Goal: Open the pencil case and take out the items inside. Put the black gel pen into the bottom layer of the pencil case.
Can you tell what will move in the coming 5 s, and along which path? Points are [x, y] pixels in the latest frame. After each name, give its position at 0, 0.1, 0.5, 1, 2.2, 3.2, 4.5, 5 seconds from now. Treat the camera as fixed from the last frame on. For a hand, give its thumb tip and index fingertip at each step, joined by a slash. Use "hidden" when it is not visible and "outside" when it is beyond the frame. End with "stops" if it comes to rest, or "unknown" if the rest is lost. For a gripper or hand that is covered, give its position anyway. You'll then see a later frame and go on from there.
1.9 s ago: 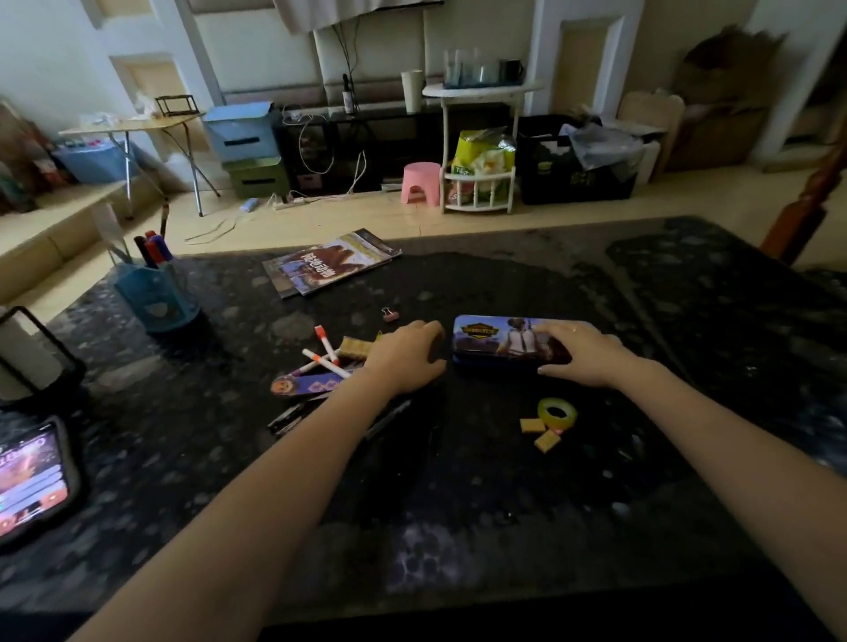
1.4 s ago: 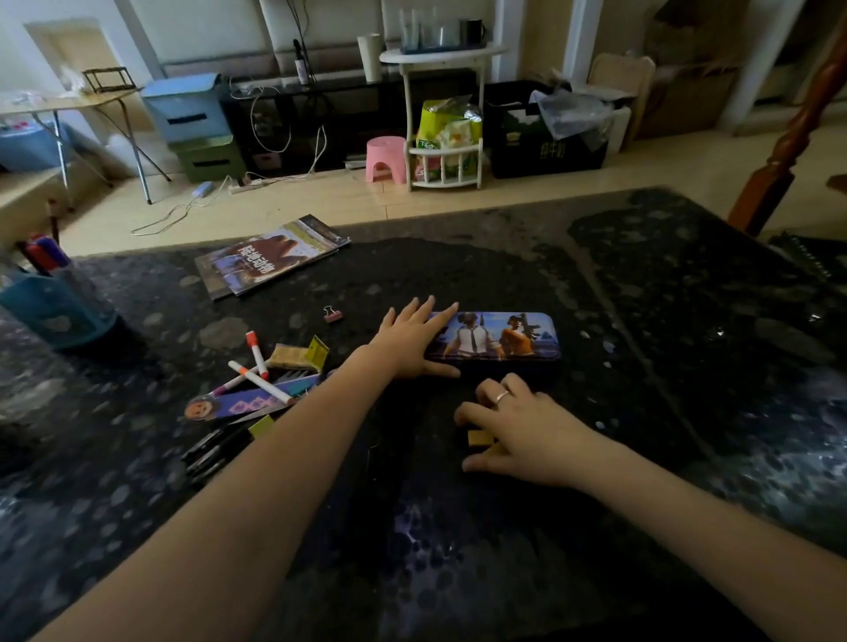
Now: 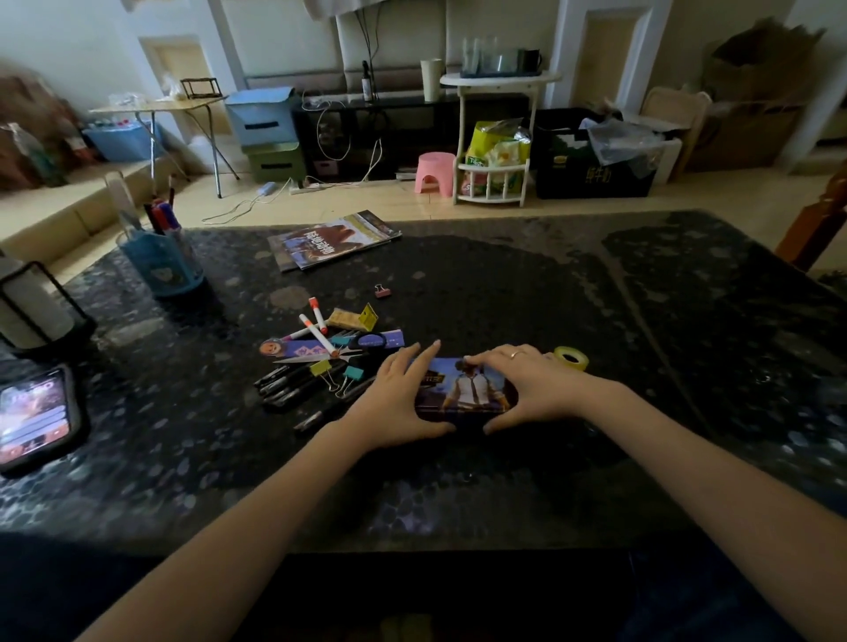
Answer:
blue printed tin pencil case: [474, 389] [471, 389] [478, 383] [482, 368] [469, 365] [468, 382] [468, 330] [468, 330]
blue inner tray: hidden hidden [482, 397] [482, 397] [465, 389] [511, 329] [461, 421] [463, 419]
black gel pen: [331, 409] [331, 409] [331, 409] [331, 409] [331, 409] [331, 409] [375, 387] [435, 394]
left hand: [455, 423]/[437, 339] [450, 420]/[420, 337] [446, 408]/[384, 336] [453, 416]/[403, 347] [449, 415]/[388, 340] [432, 425]/[395, 356] [349, 400]/[342, 409] [405, 396]/[416, 368]
right hand: [480, 426]/[467, 352] [480, 422]/[469, 355] [486, 348]/[481, 339] [514, 346]/[498, 307] [464, 402]/[465, 401] [500, 334]/[497, 337] [414, 411]/[405, 382] [472, 392]/[477, 388]

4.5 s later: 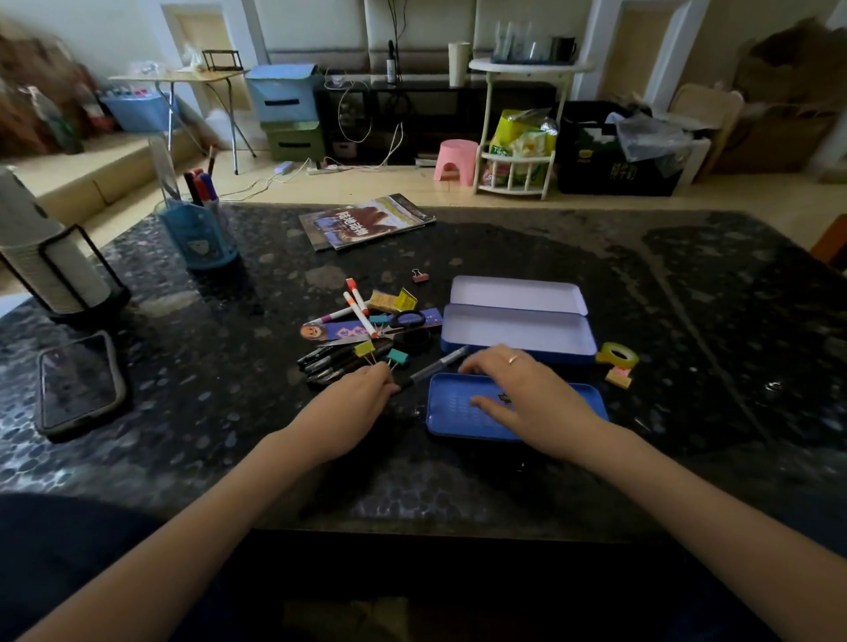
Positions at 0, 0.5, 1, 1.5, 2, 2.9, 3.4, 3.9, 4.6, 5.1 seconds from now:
blue inner tray: [513, 410] [509, 409] [509, 409] [471, 416] stops
black gel pen: [426, 372] [483, 383] [479, 381] [459, 386] [451, 384] stops
black gel pen: hidden hidden hidden hidden [384, 301] [449, 387] [450, 390] stops
black gel pen: hidden hidden hidden hidden hidden hidden hidden [438, 380] [448, 402] [445, 404]
left hand: [397, 384]/[390, 392] [455, 383]/[465, 354] [359, 378]/[350, 357] [356, 375]/[335, 387] [354, 308]/[344, 332] [339, 369]/[334, 361] [329, 364]/[316, 347] [415, 384]/[417, 371] [403, 399]/[406, 378] [402, 402]/[407, 363]
right hand: [467, 398]/[457, 368] [521, 383]/[527, 379] [505, 365]/[518, 356] [533, 393]/[533, 390] [521, 367]/[508, 354] [486, 393]/[487, 378] [492, 387]/[492, 376] [469, 374]/[455, 355] [470, 408]/[482, 397] [474, 398]/[485, 396]

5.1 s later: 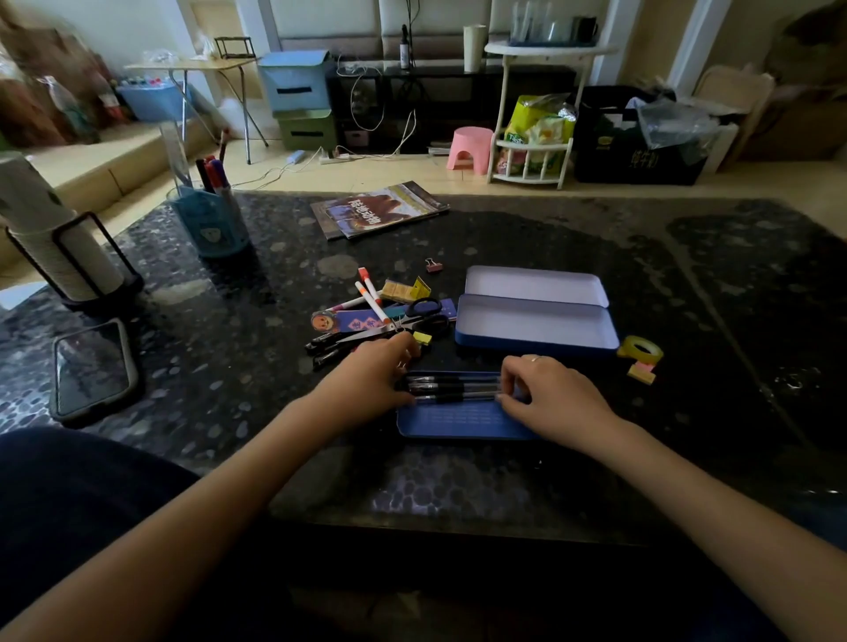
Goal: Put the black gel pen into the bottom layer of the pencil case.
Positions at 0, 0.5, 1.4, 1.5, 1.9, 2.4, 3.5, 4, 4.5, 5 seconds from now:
black gel pen: hidden hidden [380, 324] [389, 318] [386, 323] [469, 376] [465, 390] [466, 391] [466, 391] hidden
black gel pen: hidden hidden hidden hidden hidden hidden hidden [387, 322] [433, 341] [462, 372]
left hand: [417, 394]/[421, 354] [362, 363]/[351, 338] [340, 340]/[323, 318] [340, 320]/[333, 315] [335, 295]/[356, 310] [440, 370]/[454, 367] [353, 352]/[345, 345] [350, 330]/[348, 340] [396, 314]/[405, 334] [430, 354]/[431, 355]
right hand: [492, 391]/[503, 389] [499, 377]/[509, 378] [499, 377]/[506, 379] [498, 378]/[505, 380] [493, 368]/[484, 352] [490, 381]/[481, 372] [490, 384]/[477, 376] [489, 383]/[475, 378] [490, 363]/[477, 317] [489, 375]/[479, 363]

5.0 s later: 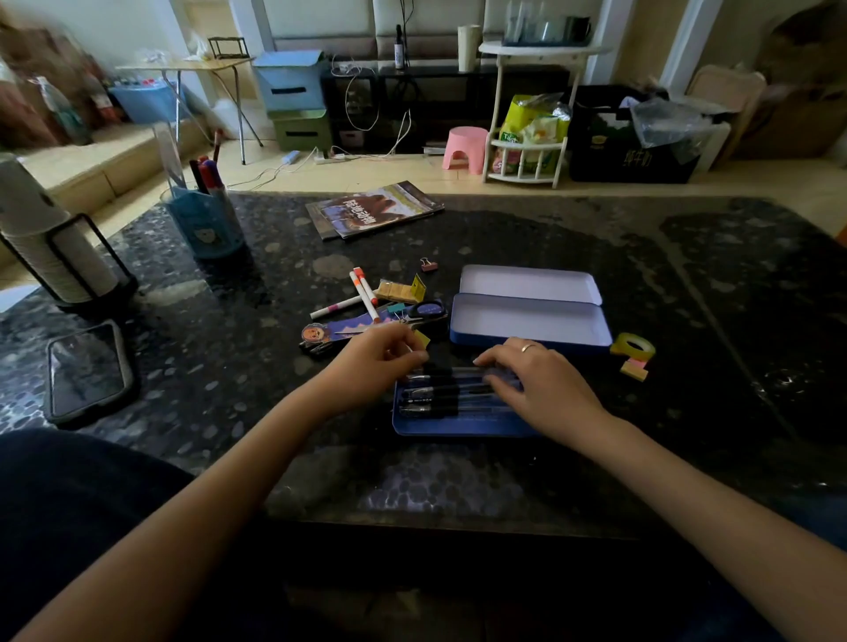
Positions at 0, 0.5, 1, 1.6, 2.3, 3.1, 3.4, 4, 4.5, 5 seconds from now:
black gel pen: [457, 371] [458, 386] [457, 388] [462, 388] [462, 388] [462, 388] [462, 388] hidden hidden hidden
black gel pen: hidden hidden hidden hidden hidden [356, 336] [395, 348] [465, 367] [462, 386] [463, 388]
left hand: [425, 352]/[425, 353] [422, 387]/[425, 380] [415, 378]/[416, 379] [328, 345]/[335, 329] [345, 353]/[317, 341] [333, 333]/[308, 358] [369, 338]/[356, 364] [443, 351]/[441, 371] [425, 383]/[434, 376] [402, 356]/[402, 355]
right hand: [483, 373]/[474, 361] [486, 388]/[485, 376] [480, 388]/[476, 381] [482, 380]/[477, 376] [482, 382]/[477, 379] [482, 380]/[475, 378] [474, 379]/[459, 341] [483, 371]/[489, 363] [487, 382]/[490, 378] [482, 383]/[487, 382]

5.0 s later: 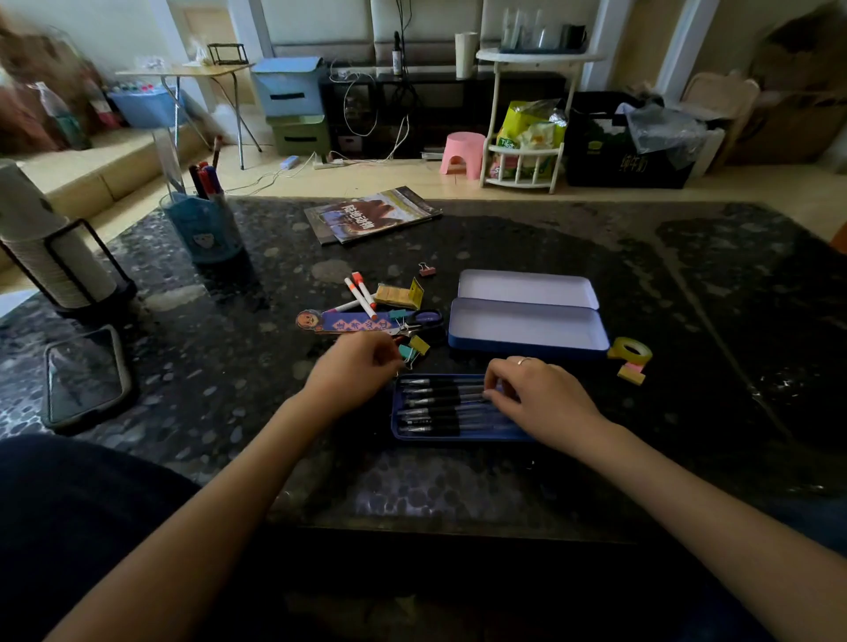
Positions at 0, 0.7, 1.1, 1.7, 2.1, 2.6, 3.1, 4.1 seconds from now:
black gel pen: hidden hidden [372, 342] [460, 389] [459, 397] stops
left hand: [401, 360]/[400, 360] [341, 356]/[341, 356] [338, 327]/[339, 349] [430, 400]/[452, 383] [433, 398]/[442, 391] [434, 404]/[437, 395] [429, 391]/[428, 380] [422, 385]/[403, 386]
right hand: [480, 387]/[485, 386] [481, 383]/[485, 383] [484, 379]/[485, 380] [482, 387]/[474, 379] [477, 397]/[476, 391] [479, 398]/[478, 393] [477, 397]/[475, 394] [478, 405]/[481, 400]

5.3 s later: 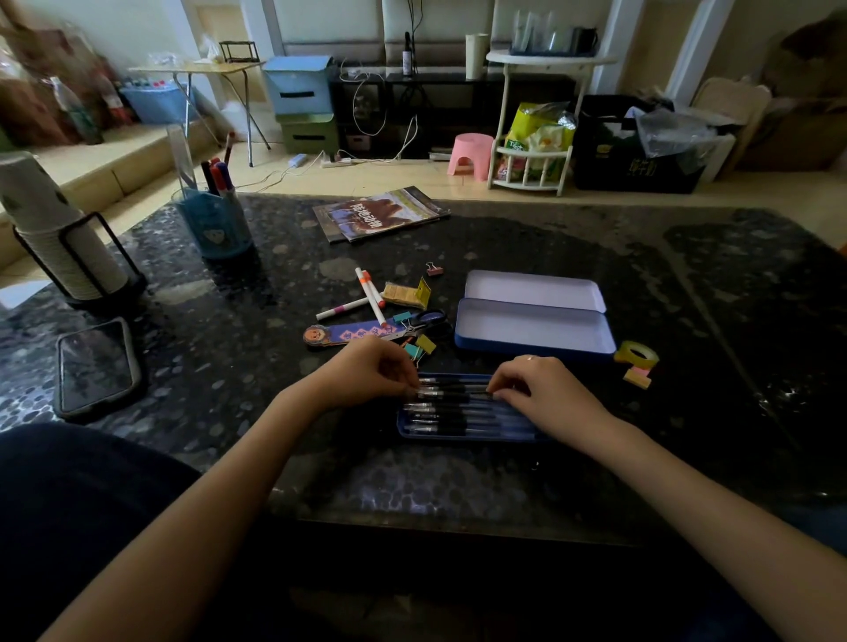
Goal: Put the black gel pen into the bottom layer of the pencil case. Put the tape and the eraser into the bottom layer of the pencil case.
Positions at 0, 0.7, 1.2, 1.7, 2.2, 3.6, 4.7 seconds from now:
yellow tape roll: [637, 353] hidden hidden [563, 372] [557, 390] [552, 396] [552, 396]
pink eraser: [639, 372] [639, 372] [639, 372] [639, 372] [639, 372] [641, 363] [555, 399]
left hand: [414, 390]/[419, 383] [375, 356]/[385, 352] [423, 357]/[430, 351] [451, 412]/[466, 374] [443, 410]/[458, 375] stops
right hand: [492, 392]/[485, 391] [599, 342]/[579, 332] [628, 356]/[620, 332] [535, 391]/[539, 360] [536, 412]/[528, 379] [630, 368]/[636, 358] [544, 390]/[550, 387]

